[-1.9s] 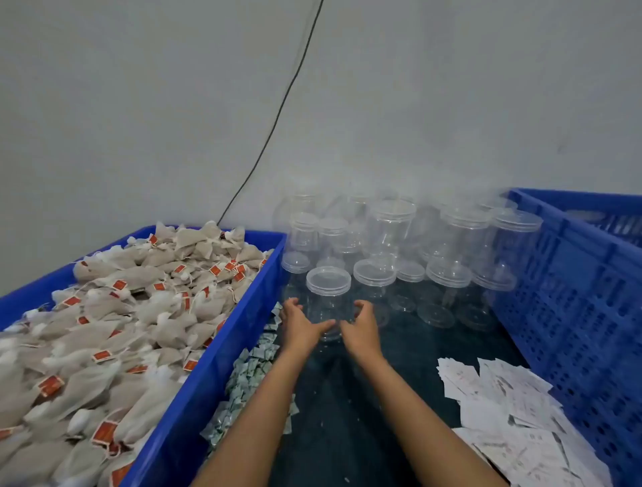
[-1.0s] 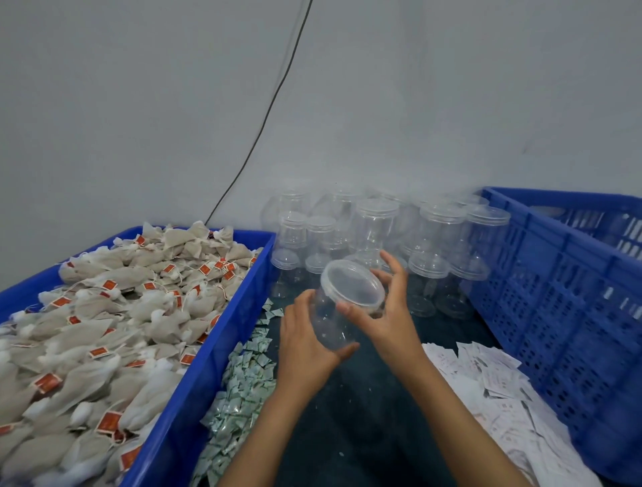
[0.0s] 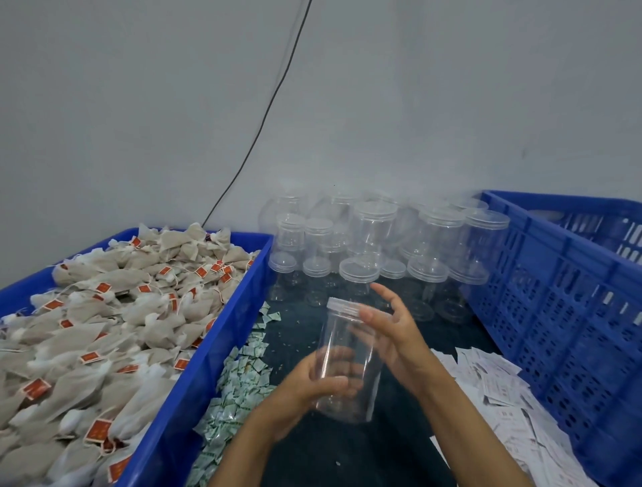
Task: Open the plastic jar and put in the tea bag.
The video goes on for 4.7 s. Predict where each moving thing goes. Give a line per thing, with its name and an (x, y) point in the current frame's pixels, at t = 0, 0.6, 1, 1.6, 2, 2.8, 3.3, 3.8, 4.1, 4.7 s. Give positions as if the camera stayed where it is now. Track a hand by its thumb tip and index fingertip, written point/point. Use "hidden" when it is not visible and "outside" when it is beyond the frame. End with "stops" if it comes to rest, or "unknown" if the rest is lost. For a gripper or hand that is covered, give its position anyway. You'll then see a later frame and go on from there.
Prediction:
clear plastic jar: (350, 365) (349, 363) (341, 361) (329, 353) (328, 337) stops
clear round jar lid: (357, 312) (352, 298) (394, 317) (373, 364) stops
bunch of tea bags: hidden hidden hidden hidden hidden hidden hidden hidden (217, 256) (212, 239)
left hand: (356, 386)/(352, 354) (354, 386)/(340, 341) (355, 395)/(328, 338) (347, 381)/(310, 326) (319, 287)/(298, 265) (236, 255)/(227, 239) (238, 279)/(235, 259) (231, 283)/(234, 266) (216, 267)/(214, 254) (207, 246)/(213, 235)
right hand: (350, 317)/(366, 285) (356, 315)/(353, 294) (405, 314)/(392, 320) (390, 339)/(385, 318) (348, 289)/(332, 278) (315, 268)/(303, 270) (258, 249)/(247, 251) (257, 262)/(245, 262) (247, 254)/(241, 251) (188, 255)/(200, 233)

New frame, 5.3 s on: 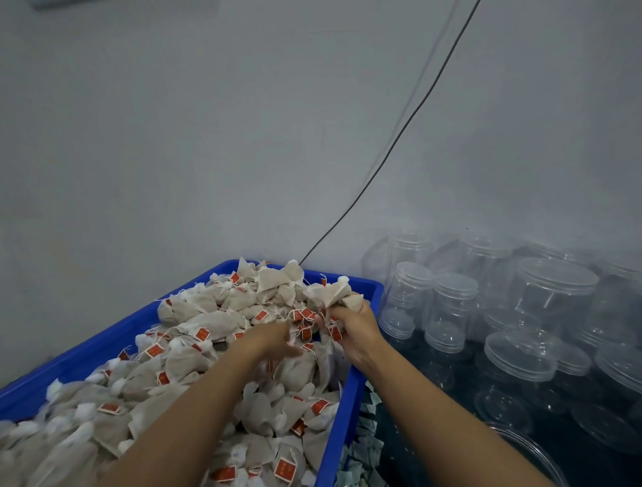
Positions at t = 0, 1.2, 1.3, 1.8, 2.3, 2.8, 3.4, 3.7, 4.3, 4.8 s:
bunch of tea bags: (333, 300) (365, 283) (361, 284) (400, 260) (605, 282) outside outside outside outside (617, 402)
tea bag with red tag: hidden (268, 325) (267, 325) (293, 297) (512, 411) outside stops
tea bag with red tag: hidden hidden hidden (377, 332) (604, 410) outside (539, 477) outside outside outside
left hand: (301, 350)/(291, 333) (275, 326)/(270, 317) (270, 332)/(273, 321) (296, 292)/(290, 297) (492, 380)/(476, 384) outside/(556, 396) (539, 413)/(535, 413) (530, 421)/(535, 428) (528, 441)/(523, 428) (593, 426)/(565, 357)
right hand: (318, 307)/(326, 292) (343, 284)/(350, 274) (341, 286)/(348, 275) (378, 259)/(381, 247) (551, 275)/(565, 254) (584, 313)/(599, 294) (595, 331)/(606, 316) (627, 340)/outside (635, 355)/(634, 338) (600, 377)/(575, 364)

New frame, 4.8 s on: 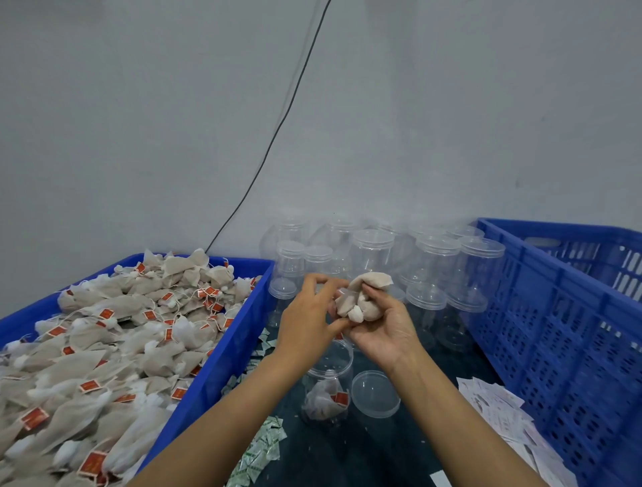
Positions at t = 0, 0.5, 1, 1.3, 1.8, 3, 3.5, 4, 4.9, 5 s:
bunch of tea bags: (363, 297) (365, 300) (367, 306) (363, 302) (366, 294) (333, 366) (325, 384) stops
left hand: (357, 315)/(348, 280) (347, 313)/(334, 312) (333, 329)/(323, 334) (341, 322)/(336, 314) (337, 326)/(334, 317) (341, 345)/(329, 338) (277, 332)/(293, 331) (243, 368)/(262, 363) (272, 401)/(255, 390) (261, 396)/(257, 387)
right hand: (353, 285)/(346, 281) (361, 288)/(348, 292) (351, 296)/(351, 294) (351, 291)/(349, 290) (351, 292)/(348, 291) (357, 332)/(342, 331) (331, 359)/(322, 367) (331, 339)/(332, 333) (338, 330)/(318, 340) (361, 321)/(338, 330)

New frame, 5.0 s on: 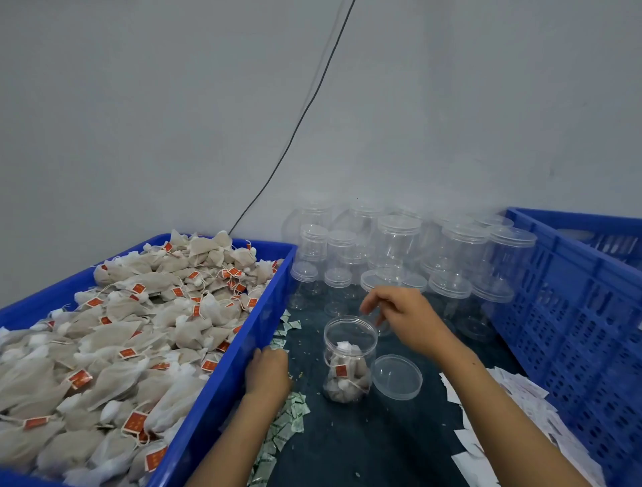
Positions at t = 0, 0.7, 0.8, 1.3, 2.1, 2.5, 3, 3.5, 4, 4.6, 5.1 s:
clear plastic jar: (348, 360) (348, 360) (348, 360) (348, 361) (354, 351) (359, 351) (360, 357) (358, 356) (352, 347) (377, 364) (368, 356)
clear round jar lid: (396, 377) (396, 377) (396, 377) (396, 377) (396, 377) (396, 377) (396, 377) (396, 377) (395, 373) (404, 345) (405, 342)
bunch of tea bags: (348, 363) (348, 363) (348, 363) (349, 364) (354, 360) (355, 361) (352, 364) (349, 365) (347, 360) (366, 372) (362, 363)
small green sachet: hidden (348, 318) (352, 334) (342, 346) (348, 342) (352, 340) hidden hidden hidden hidden hidden
white paper slip: hidden hidden hidden hidden (460, 385) (458, 356) (357, 344) (361, 347) (349, 353) (369, 355) (366, 346)
left hand: (284, 373)/(280, 365) (348, 313)/(346, 315) (352, 326)/(349, 321) (363, 365)/(329, 315) (377, 391)/(336, 341) (377, 392)/(344, 338) (378, 393)/(346, 337) (374, 394)/(343, 336) (369, 386)/(333, 343) (384, 406)/(362, 340) (370, 367)/(345, 327)
right hand: (386, 305)/(364, 312) (410, 337)/(391, 341) (416, 340)/(397, 342) (441, 389)/(447, 367) (456, 387)/(463, 389) (470, 361)/(464, 360) (370, 347)/(364, 342) (392, 337)/(363, 338) (377, 395)/(403, 336) (385, 351)/(402, 302) (393, 333)/(393, 302)

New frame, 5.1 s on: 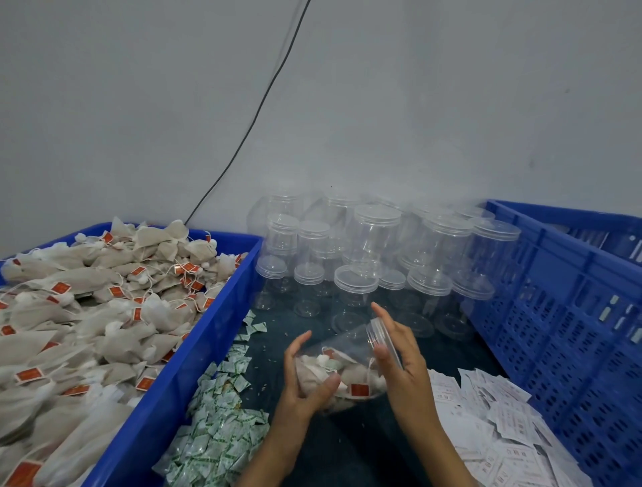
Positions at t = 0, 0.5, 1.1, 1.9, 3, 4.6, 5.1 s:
clear plastic jar: (343, 369) (344, 371) (338, 368) (344, 355) (568, 166) hidden hidden
clear round jar lid: (386, 351) (383, 354) (368, 346) (376, 329) (597, 128) hidden hidden
bunch of tea bags: (336, 379) (335, 380) (328, 379) (334, 367) (558, 178) hidden hidden
white paper slip: (341, 356) (350, 349) (353, 356) (363, 346) hidden hidden hidden
left hand: (346, 381)/(316, 333) (333, 373)/(319, 339) (318, 359)/(328, 367) (313, 346)/(344, 355) (507, 204)/(501, 187) (501, 222)/(535, 216) (453, 223)/(451, 201)
right hand: (374, 342)/(373, 303) (369, 325)/(357, 314) (364, 345)/(370, 314) (366, 328)/(381, 297) (569, 116)/(614, 109) (521, 255)/(520, 263) (502, 191)/(484, 190)

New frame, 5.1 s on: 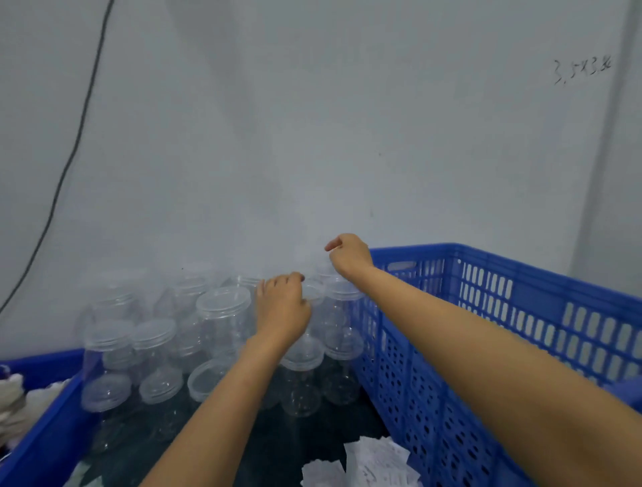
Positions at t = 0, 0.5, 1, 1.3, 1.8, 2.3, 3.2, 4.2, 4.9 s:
clear plastic jar with lid: (310, 314) (310, 314) (295, 316) (265, 369) outside outside outside outside outside
left hand: (302, 295)/(299, 271) (310, 324)/(268, 289) (321, 326)/(276, 296) (301, 402)/(243, 343) outside/(178, 458) outside/(179, 484) outside outside outside
right hand: (341, 254)/(328, 252) (325, 308)/(315, 282) (312, 293)/(302, 292) (255, 344)/(270, 336) (168, 485)/(199, 440) outside/(156, 465) outside/(230, 433) outside/(210, 462) outside/(198, 476)

